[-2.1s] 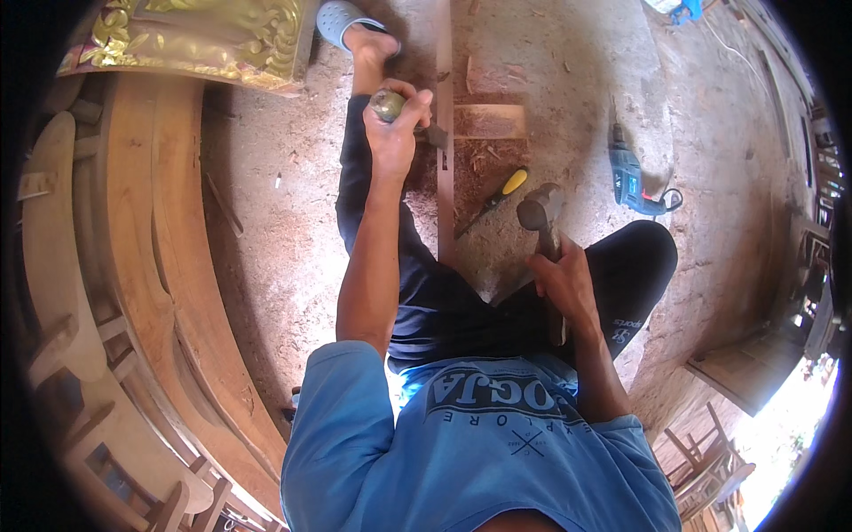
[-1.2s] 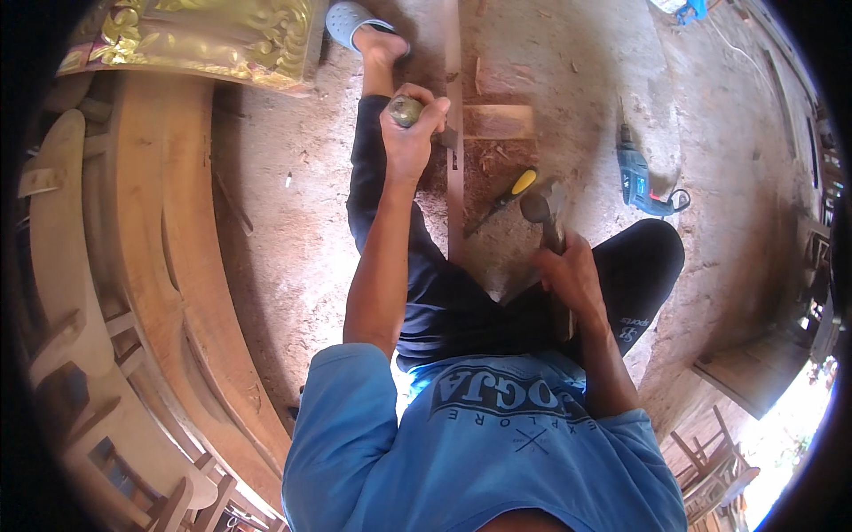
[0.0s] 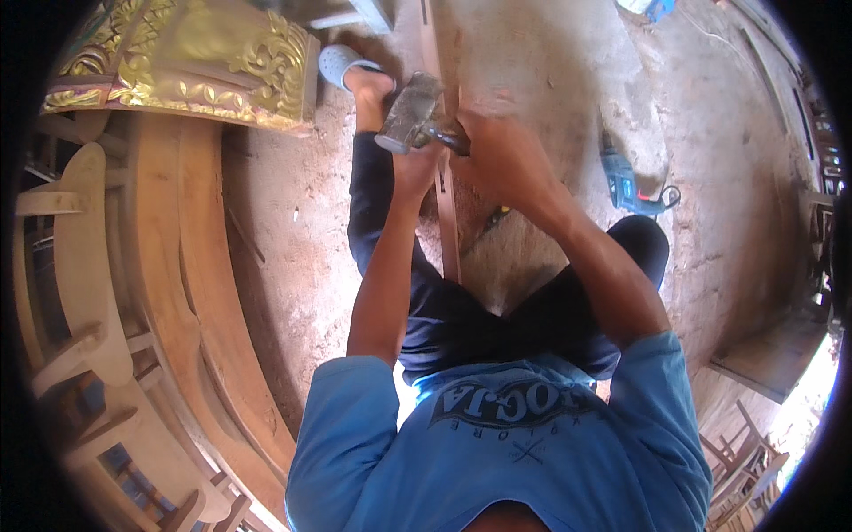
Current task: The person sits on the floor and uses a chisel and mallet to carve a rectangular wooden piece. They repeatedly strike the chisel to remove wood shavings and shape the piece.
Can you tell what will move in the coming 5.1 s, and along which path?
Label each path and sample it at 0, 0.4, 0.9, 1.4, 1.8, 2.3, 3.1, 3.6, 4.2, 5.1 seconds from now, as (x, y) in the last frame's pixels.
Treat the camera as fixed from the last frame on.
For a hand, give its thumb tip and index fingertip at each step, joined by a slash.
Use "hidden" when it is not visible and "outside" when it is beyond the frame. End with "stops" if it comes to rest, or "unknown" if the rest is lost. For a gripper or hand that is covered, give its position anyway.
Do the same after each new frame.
wide chisel with green handle: (418, 135) (424, 134) (428, 136) (431, 158) (434, 176) (408, 124) (409, 131) (417, 146) (433, 118) (414, 156)
metal-headed mallet with wooden handle: (426, 122) (427, 75) outside (428, 123) (510, 176) (509, 175) (390, 58) outside (507, 169) (499, 169)
left hand: (443, 128)/(435, 120) (450, 129)/(446, 122) (452, 132)/(446, 129) (448, 133)/(443, 124) (460, 165)/(447, 173) (426, 100)/(415, 106) (431, 121)/(426, 121) (445, 135)/(435, 141) (449, 77)/(443, 87) (438, 138)/(430, 148)
right hand: (454, 151)/(467, 132) (439, 125)/(459, 94) (443, 77)/(488, 33) (443, 145)/(466, 124) (515, 216)/(520, 193) (514, 216)/(517, 194) (427, 115)/(440, 81) (418, 60)/(432, 1) (510, 205)/(516, 185) (506, 213)/(512, 185)

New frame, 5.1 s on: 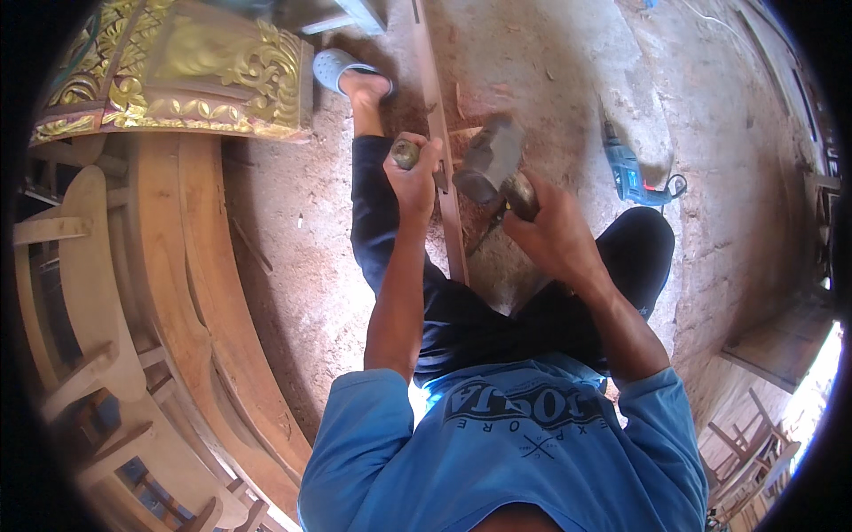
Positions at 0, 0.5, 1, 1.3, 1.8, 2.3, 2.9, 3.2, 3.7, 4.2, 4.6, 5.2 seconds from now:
wide chisel with green handle: (413, 160) (416, 158) (425, 165) (429, 169) (428, 156) (415, 164) (401, 153) (406, 150) (425, 141) (432, 143) (427, 91) (415, 154)
metal-headed mallet with wooden handle: (499, 170) (401, 71) (420, 158) (353, 15) (499, 174) (545, 204) (532, 211) (528, 212) (485, 52) (475, 40) (462, 135) (500, 99)
left hand: (436, 140)/(429, 150) (447, 146)/(439, 146) (443, 154)/(438, 145) (458, 162)/(449, 155) (456, 141)/(445, 151) (444, 153)/(430, 161) (423, 132)/(410, 139) (430, 131)/(417, 138) (451, 130)/(440, 132) (461, 139)/(450, 140) (451, 88)/(451, 90) (444, 143)/(434, 152)
right hand: (508, 216)/(513, 186) (459, 129)/(449, 61) (450, 182)/(461, 159) (430, 138)/(442, 35) (502, 215)/(509, 194) (540, 241)/(546, 229) (526, 246)/(535, 240) (525, 248)/(532, 238) (470, 139)/(483, 103) (446, 134)/(473, 81) (474, 176)/(482, 144) (476, 172)/(476, 114)

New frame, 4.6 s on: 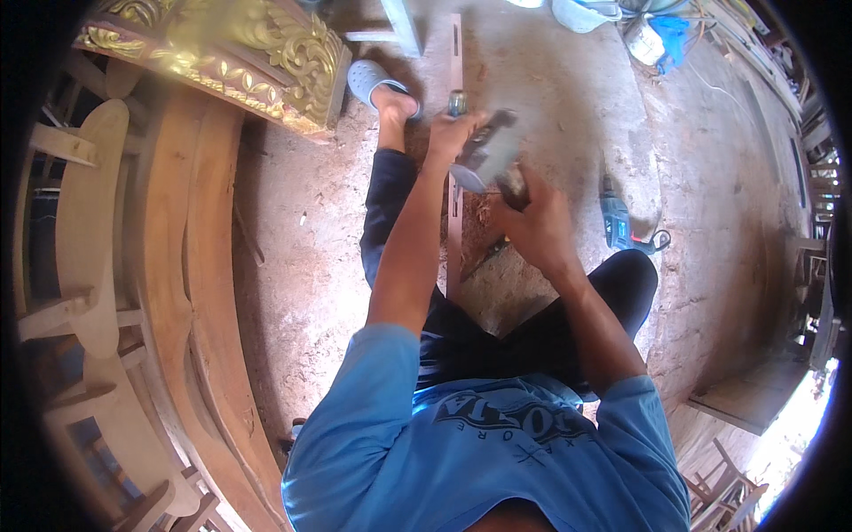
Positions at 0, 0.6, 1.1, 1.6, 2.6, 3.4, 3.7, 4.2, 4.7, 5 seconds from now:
wide chisel with green handle: (457, 120) (440, 176) (456, 188) (452, 145) (461, 139) (467, 144) (460, 137) (465, 140) (460, 149) (459, 156)
metal-headed mallet with wooden handle: (494, 162) (555, 135) (461, 153) (505, 197) (539, 264) (541, 266) (539, 257) (539, 258) (636, 154) (486, 155)
left hand: (480, 121)/(478, 123) (468, 168)/(458, 175) (476, 184)/(469, 173) (479, 140)/(468, 151) (505, 134)/(495, 133) (509, 144)/(492, 145) (502, 138)/(486, 138) (507, 140)/(498, 136) (499, 156)/(483, 154) (489, 166)/(488, 143)
right hand: (498, 199)/(508, 173) (528, 185)/(532, 143) (476, 191)/(487, 166) (501, 231)/(507, 208) (527, 290)/(533, 290) (531, 292)/(534, 289) (529, 283)/(533, 281) (529, 285)/(534, 283) (574, 195)/(577, 174) (494, 192)/(503, 170)

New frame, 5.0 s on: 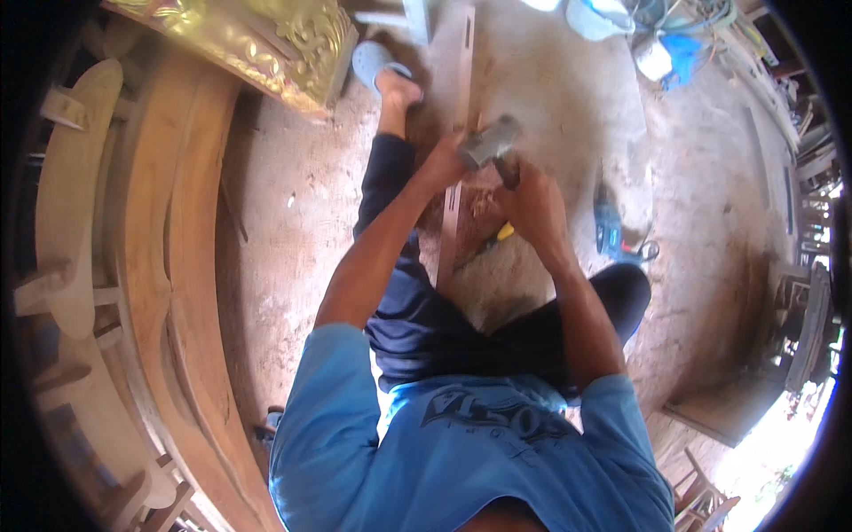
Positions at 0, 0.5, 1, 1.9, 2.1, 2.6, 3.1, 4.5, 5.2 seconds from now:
wide chisel with green handle: (468, 148) (463, 160) (451, 125) (463, 185) (471, 165) (490, 120) (564, 239) stops
metal-headed mallet with wooden handle: (495, 150) (617, 167) (546, 219) (757, 257) (483, 176) (617, 216) (631, 220) (582, 204) (484, 218)
narrow chisel with yellow and black handle: (491, 241) (491, 241) (491, 241) (491, 241) (491, 241) (491, 241) hidden (431, 140) (448, 194)
left hand: (493, 162)/(494, 139) (494, 175)/(480, 171) (482, 93)/(472, 106) (496, 193)/(477, 187) (493, 191)/(486, 170) (487, 85)/(479, 102) (533, 199)/(524, 188) (449, 123)/(435, 122) (474, 192)/(465, 184)
right hand: (500, 189)/(511, 167) (556, 127)/(562, 111) (532, 247)/(537, 237) (716, 206)/(735, 203) (486, 211)/(502, 194) (601, 227)/(605, 230) (619, 224)/(620, 227) (570, 214)/(575, 220) (502, 235)/(506, 206)

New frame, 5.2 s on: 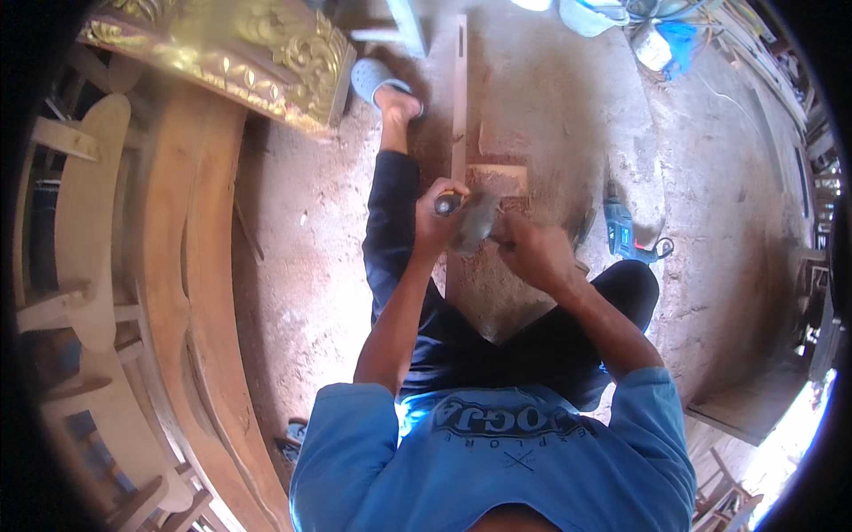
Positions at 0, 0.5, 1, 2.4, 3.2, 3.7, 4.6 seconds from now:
metal-headed mallet with wooden handle: (485, 226) (576, 184) (557, 184) (484, 51) (516, 141) (576, 188) (558, 206)
narrow chisel with yellow and black handle: (447, 205) (450, 133) (425, 134) (447, 141) (453, 150) (453, 161) (448, 196)
left hand: (474, 201)/(464, 194) (463, 109)/(459, 116) (446, 113)/(434, 117) (473, 126)/(464, 128) (480, 151)/(468, 151) (470, 147)/(460, 152) (472, 181)/(460, 187)
right hand: (504, 242)/(506, 212) (566, 206)/(572, 208) (553, 209)/(556, 208) (477, 89)/(484, 81) (520, 174)/(528, 166) (567, 207)/(572, 208) (555, 225)/(558, 225)

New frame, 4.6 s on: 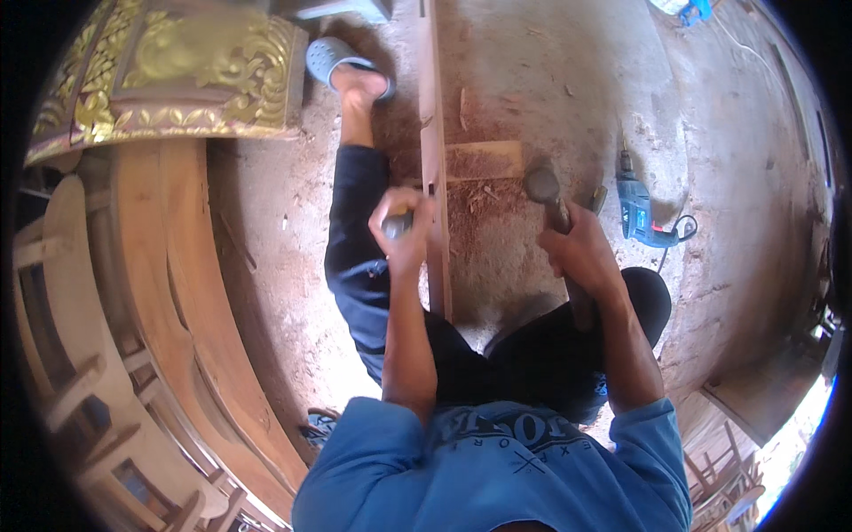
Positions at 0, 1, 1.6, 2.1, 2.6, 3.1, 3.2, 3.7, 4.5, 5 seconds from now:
metal-headed mallet with wooden handle: (552, 210) (553, 195) (441, 69) (517, 140) (553, 181) (532, 190) (530, 192) (527, 191) (516, 202) (517, 129)
narrow chisel with yellow and black handle: (402, 223) (425, 125) (432, 128) (426, 144) (421, 117) (415, 120) (421, 168) (422, 143) (363, 181) (415, 152)
left hand: (438, 190)/(422, 201) (449, 88)/(445, 106) (459, 99)/(450, 101) (452, 133)/(441, 140) (443, 103)/(431, 114) (436, 106)/(413, 104) (446, 152)/(434, 153) (444, 106)/(432, 117) (355, 149)/(347, 151) (441, 128)/(430, 139)
right hand: (547, 236)/(552, 233) (543, 219)/(549, 208) (460, 85)/(471, 73) (523, 176)/(532, 175) (549, 209)/(554, 204) (539, 223)/(547, 210) (536, 226)/(543, 216) (538, 223)/(545, 210) (528, 230)/(541, 220) (519, 166)/(531, 164)

